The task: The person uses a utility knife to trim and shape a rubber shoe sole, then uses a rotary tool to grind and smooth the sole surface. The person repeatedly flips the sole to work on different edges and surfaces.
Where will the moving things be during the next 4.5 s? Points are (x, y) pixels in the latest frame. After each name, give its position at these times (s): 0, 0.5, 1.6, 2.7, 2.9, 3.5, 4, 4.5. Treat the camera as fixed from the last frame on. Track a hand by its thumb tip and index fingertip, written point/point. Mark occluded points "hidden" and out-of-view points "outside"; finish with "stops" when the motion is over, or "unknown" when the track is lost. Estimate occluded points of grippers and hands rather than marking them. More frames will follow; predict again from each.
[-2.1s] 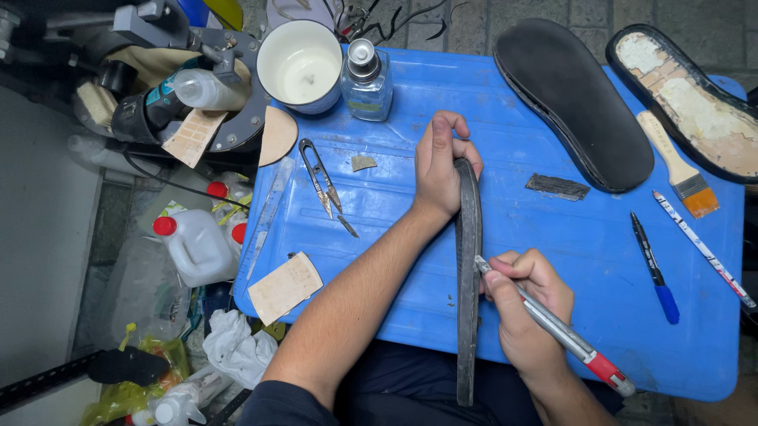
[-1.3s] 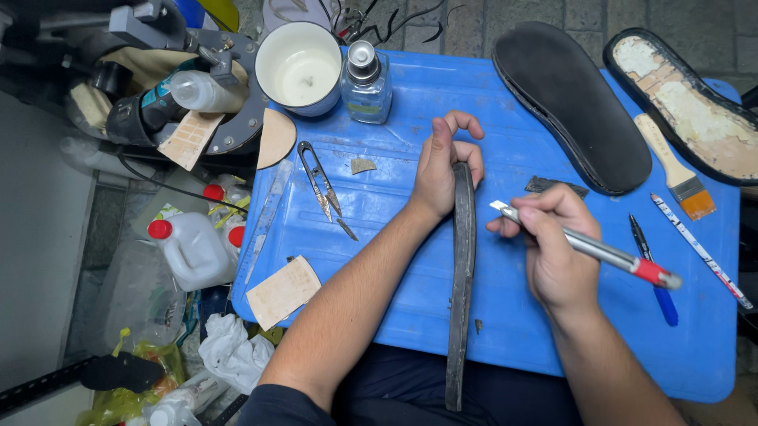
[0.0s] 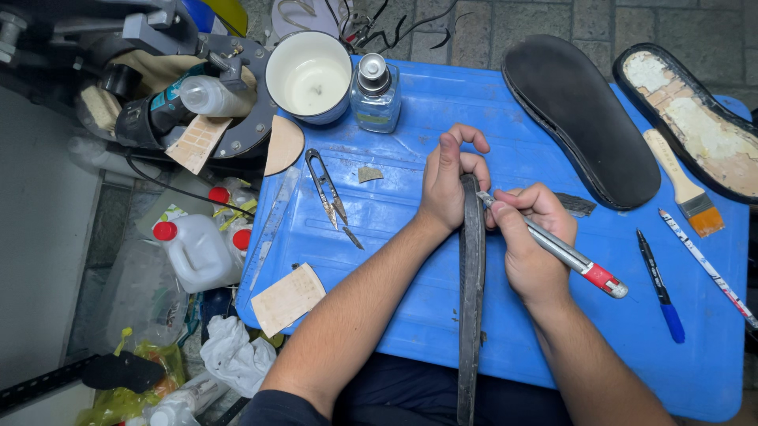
black rubber shoe sole with peeling tread: (473, 296) (472, 295) (493, 279) (487, 274) (486, 273) (488, 276) (476, 282) (478, 283)
silver and red utility knife: (553, 245) (549, 263) (578, 265) (585, 300) (585, 304) (591, 324) (573, 225) (553, 213)
left hand: (439, 137)/(482, 148) (438, 135)/(479, 148) (418, 135)/(456, 144) (434, 140)/(465, 154) (434, 141)/(465, 155) (443, 143)/(470, 159) (420, 136)/(468, 146) (419, 140)/(466, 146)
right hand: (498, 203)/(499, 203) (495, 220)/(498, 220) (560, 240)/(557, 238) (585, 246)/(563, 297) (583, 253)/(562, 304) (590, 274)/(563, 323) (605, 184)/(562, 232) (580, 167)/(541, 215)

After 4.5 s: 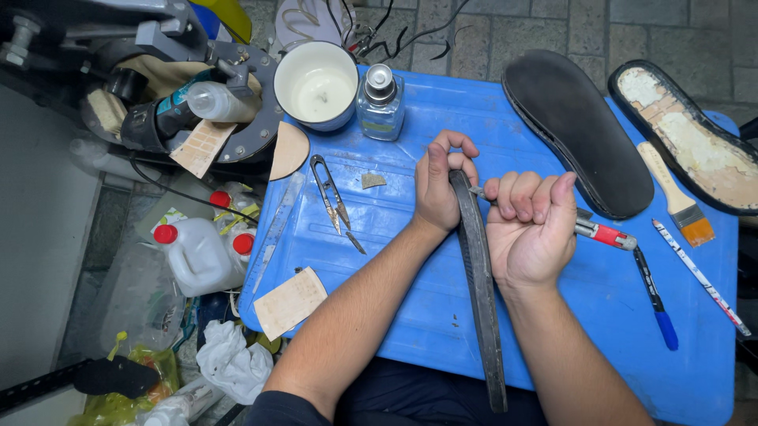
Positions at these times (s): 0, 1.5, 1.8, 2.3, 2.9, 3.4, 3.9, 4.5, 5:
silver and red utility knife: (554, 218) (564, 274) (574, 304) (601, 346) (556, 220) (554, 221) (555, 232) (561, 267) (574, 317)
left hand: (426, 146)/(470, 153) (438, 145)/(464, 157) (440, 147)/(464, 159) (441, 147)/(467, 161) (432, 149)/(468, 152) (437, 148)/(473, 154) stops
right hand: (580, 174)/(542, 219) (573, 228)/(554, 270) (576, 254)/(557, 295) (617, 298)/(582, 345) (580, 177)/(544, 223) (577, 180)/(543, 220) (561, 188)/(543, 228) (566, 220)/(548, 261) (575, 269)/(559, 311)

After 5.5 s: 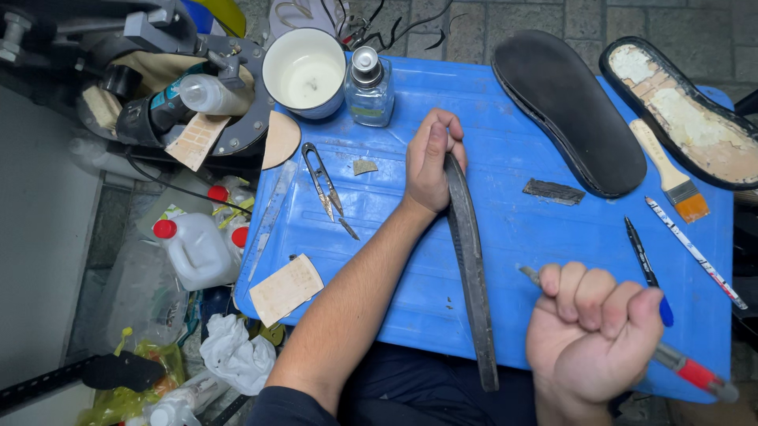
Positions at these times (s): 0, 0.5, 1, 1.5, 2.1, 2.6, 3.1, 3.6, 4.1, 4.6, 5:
black rubber shoe sole with peeling tread: (471, 269) (460, 268) (466, 252) (502, 202) (502, 205) (501, 204) (487, 199) (473, 182) (476, 177) stops
silver and red utility knife: (625, 333) (503, 242) (518, 242) (556, 215) (556, 209) (555, 202) (554, 210) (629, 225) (571, 277) (566, 281) (568, 292)
left hand: (431, 125)/(457, 137) (401, 122)/(444, 132) (399, 115)/(423, 125) (503, 232)/(497, 177) (492, 239)/(494, 181) (497, 227)/(496, 180) (495, 220)/(479, 171) (469, 182)/(482, 213) (465, 173)/(485, 208) (475, 171)/(484, 207) (486, 171)/(485, 208)
right hand: (657, 295)/(604, 339) (461, 264)/(480, 240) (471, 271)/(490, 249) (508, 222)/(535, 218) (502, 228)/(535, 214) (507, 223)/(537, 209) (520, 201)/(531, 205) (659, 210)/(598, 211) (527, 234)/(552, 236) (518, 237)/(523, 242) (523, 245)/(521, 257)

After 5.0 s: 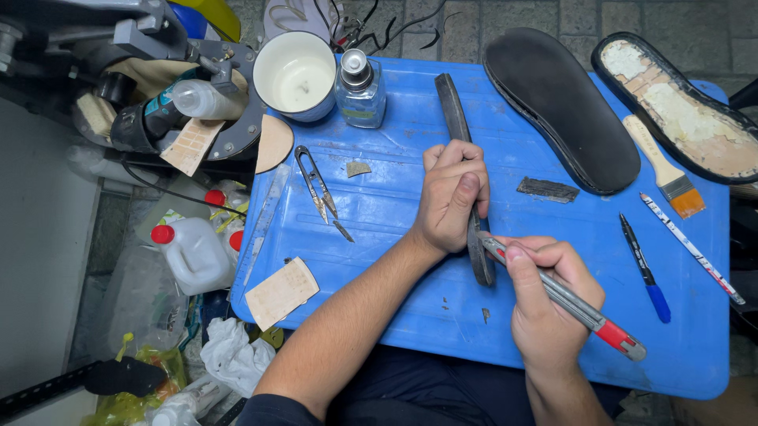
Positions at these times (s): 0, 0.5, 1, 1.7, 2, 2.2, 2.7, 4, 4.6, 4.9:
black rubber shoe sole with peeling tread: (469, 181) (467, 180) (469, 179) (472, 176) (483, 162) (485, 163) (512, 155) (420, 190) (415, 222) (434, 263)
silver and red utility knife: (563, 296) (571, 317) (567, 323) (560, 337) (577, 334) (580, 336) (581, 318) (554, 264) (521, 267) (521, 267)
left hand: (476, 176)/(477, 212) (478, 172)/(475, 210) (481, 172)/(476, 210) (482, 168)/(477, 206) (517, 211)/(471, 195) (532, 270)/(475, 254) (512, 261)/(472, 255) (330, 216)/(358, 205) (304, 206)/(344, 195) (340, 214)/(383, 217)
right hand: (516, 249)/(515, 261) (514, 274)/(517, 283) (511, 287)/(515, 295) (503, 305)/(511, 297) (526, 299)/(538, 292) (527, 293)/(543, 287) (529, 290)/(531, 278) (544, 252)/(556, 241) (489, 289)/(507, 219) (431, 317)/(427, 243)

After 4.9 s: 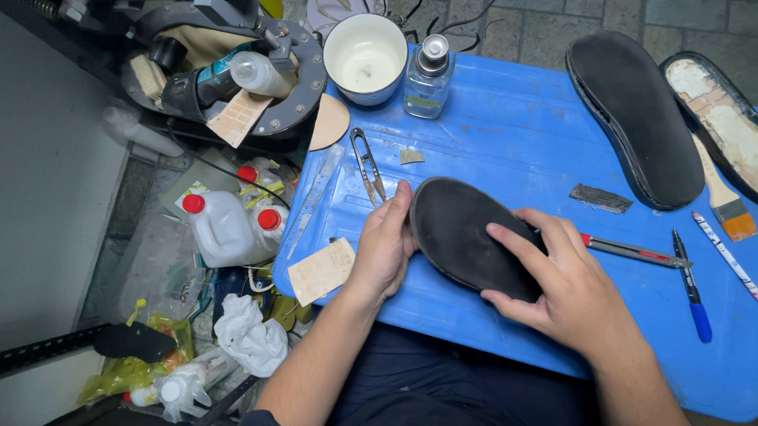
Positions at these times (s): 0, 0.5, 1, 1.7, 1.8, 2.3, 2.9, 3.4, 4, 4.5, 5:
black rubber shoe sole with peeling tread: (491, 246) (511, 249) (511, 247) (513, 243) (518, 246) (540, 256) (540, 277) (538, 272) (525, 275) stops
left hand: (399, 189)/(438, 198) (415, 193)/(451, 197) (415, 199)/(449, 200) (500, 219)/(499, 207) (500, 220)/(500, 214) (500, 228)/(507, 208) (505, 242)/(513, 220) (511, 234)/(496, 175) (518, 217)/(499, 167) (506, 216)/(508, 169) (510, 189)/(504, 166)
right hand: (484, 298)/(491, 224) (470, 290)/(492, 222) (478, 281)/(484, 226) (508, 242)/(507, 209) (514, 238)/(508, 211) (542, 236)/(521, 215) (510, 264)/(513, 206) (535, 233)/(533, 205) (528, 236)/(520, 208) (557, 234)/(539, 226) (523, 238)/(528, 183)

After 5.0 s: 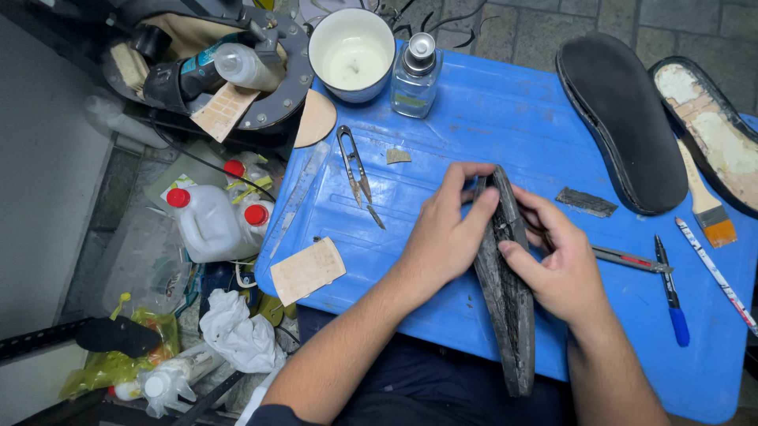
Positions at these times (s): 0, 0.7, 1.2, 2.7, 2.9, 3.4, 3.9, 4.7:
black rubber shoe sole with peeling tread: (507, 279) (529, 282) (532, 289) (495, 277) (490, 278) (586, 224) (529, 247) (508, 184)
left hand: (491, 193)/(486, 169) (471, 183)/(487, 174) (477, 194)/(488, 188) (437, 168)/(460, 203) (435, 169)/(460, 205) (651, 297)/(643, 237) (568, 361)/(517, 251) (502, 250)/(494, 207)
right hand: (504, 243)/(510, 187) (550, 219)/(540, 192) (554, 226)/(544, 201) (515, 207)/(509, 195) (517, 210)/(513, 196) (682, 215)/(651, 181) (553, 281)/(599, 279) (488, 258)/(521, 200)

